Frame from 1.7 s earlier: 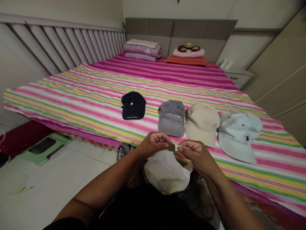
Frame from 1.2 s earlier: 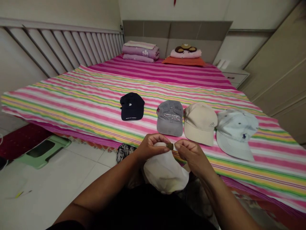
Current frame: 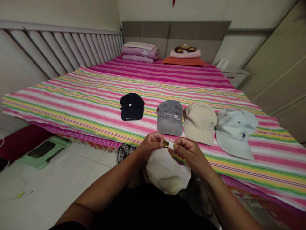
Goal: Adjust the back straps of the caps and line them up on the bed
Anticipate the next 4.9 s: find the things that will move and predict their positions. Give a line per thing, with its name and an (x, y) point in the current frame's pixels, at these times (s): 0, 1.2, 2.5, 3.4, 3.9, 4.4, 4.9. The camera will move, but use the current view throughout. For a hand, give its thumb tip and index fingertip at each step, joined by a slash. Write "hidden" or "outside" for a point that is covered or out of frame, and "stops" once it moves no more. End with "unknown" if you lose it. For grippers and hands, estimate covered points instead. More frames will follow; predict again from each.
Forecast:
white CK cap: (168, 172) (169, 172) (169, 171) (168, 169) (155, 150) (147, 144) (142, 137)
left hand: (164, 145)/(162, 142) (166, 144)/(165, 146) (167, 144)/(164, 146) (163, 143)/(162, 145) (141, 123)/(145, 123) (134, 134)/(139, 128) (129, 125)/(135, 121)
right hand: (172, 145)/(175, 148) (171, 140)/(168, 137) (169, 144)/(173, 149) (172, 141)/(173, 147) (172, 141)/(167, 139) (170, 129)/(160, 133) (161, 141)/(154, 141)

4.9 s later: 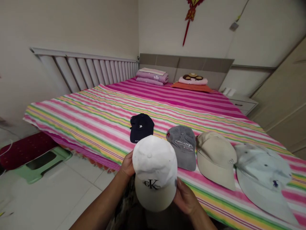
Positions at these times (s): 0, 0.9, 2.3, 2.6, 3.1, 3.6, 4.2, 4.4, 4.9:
white CK cap: (155, 171) (157, 125) (157, 139) stops
navy cap: (142, 127) (118, 120) (191, 194) (194, 212) outside outside outside outside outside
left hand: (139, 150)/(146, 145) (115, 140)/(114, 138) (164, 175)/(170, 169) (168, 183)/(174, 175) (183, 202)/(185, 194) (191, 211)/(191, 204) (193, 219)/(193, 210) (193, 221)/(193, 210) (197, 223)/(195, 212)
right hand: (176, 178)/(166, 176) (162, 136)/(164, 134) (219, 206)/(215, 176) (243, 218)/(228, 204) outside (221, 217)/(216, 227) (211, 220)/(208, 227) (210, 220)/(208, 227) (206, 215)/(206, 224)

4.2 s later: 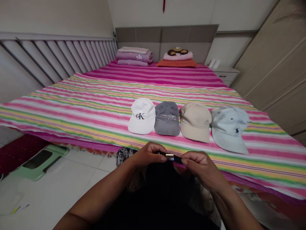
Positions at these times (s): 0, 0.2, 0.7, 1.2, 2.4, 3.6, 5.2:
navy cap: (169, 181) (169, 181) (169, 182) (169, 181) (168, 183) (170, 185) (153, 150)
left hand: (167, 160)/(168, 157) (167, 161)/(169, 156) (169, 161)/(170, 158) (170, 158)/(173, 152) (172, 160)/(172, 153) (169, 156)/(172, 155) (136, 133)/(140, 136)
right hand: (180, 159)/(180, 164) (179, 158)/(179, 164) (177, 156)/(178, 163) (179, 154)/(180, 159) (172, 156)/(173, 159) (169, 162)/(168, 160) (179, 127)/(165, 130)

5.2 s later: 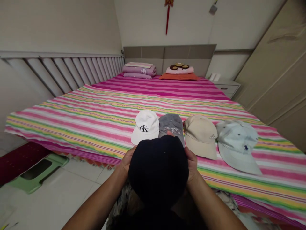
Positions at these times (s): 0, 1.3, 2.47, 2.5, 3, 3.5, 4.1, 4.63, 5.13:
navy cap: (159, 169) (121, 126) (120, 126) (120, 126) (120, 126) (120, 126) (120, 126) (124, 127) (124, 127)
gray cap with script lettering: (171, 126) (171, 126) (171, 126) (171, 126) (171, 126) (173, 134) stops
left hand: (141, 147)/(144, 151) (110, 127)/(110, 127) (139, 148)/(139, 147) (140, 147)/(140, 147) (142, 146)/(139, 147) (144, 147)/(142, 148) (117, 142)/(118, 144) (128, 148)/(129, 152) (145, 165)/(138, 154)
right hand: (185, 144)/(170, 146) (191, 166)/(184, 165) (204, 154)/(206, 156) (204, 154)/(206, 156) (181, 152)/(180, 153) (175, 151)/(177, 153) (175, 161)/(176, 162) (174, 167)/(174, 171) (204, 178)/(228, 168)

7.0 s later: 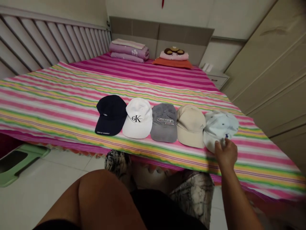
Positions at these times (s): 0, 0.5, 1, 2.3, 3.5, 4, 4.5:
navy cap: (111, 115) (111, 115) (111, 115) (111, 115) (111, 115) (111, 116) (138, 137)
light blue cap: (220, 129) (220, 129) (222, 127) (195, 120) (205, 118) stops
right hand: (217, 141)/(223, 138) (218, 132)/(230, 134) (235, 128)/(233, 131) (208, 140)/(205, 140) unknown

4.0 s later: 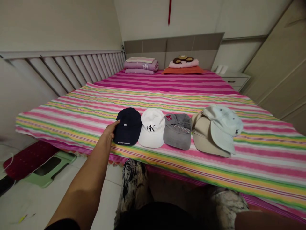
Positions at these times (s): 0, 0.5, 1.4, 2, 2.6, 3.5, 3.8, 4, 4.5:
white CK cap: (152, 128) (152, 128) (152, 128) (152, 128) (152, 128) (152, 128) (150, 126) (148, 125) (153, 150)
navy cap: (128, 126) (154, 146) (174, 197) (172, 200) (164, 185) (123, 142) (116, 120) (121, 126) (121, 125)
left hand: (121, 121)/(121, 123) (134, 157)/(134, 146) (163, 180)/(172, 169) (174, 180)/(174, 175) (153, 155)/(152, 157) (105, 134)/(107, 132) (100, 111)/(105, 112) (113, 120)/(112, 121) (131, 129)/(137, 130)

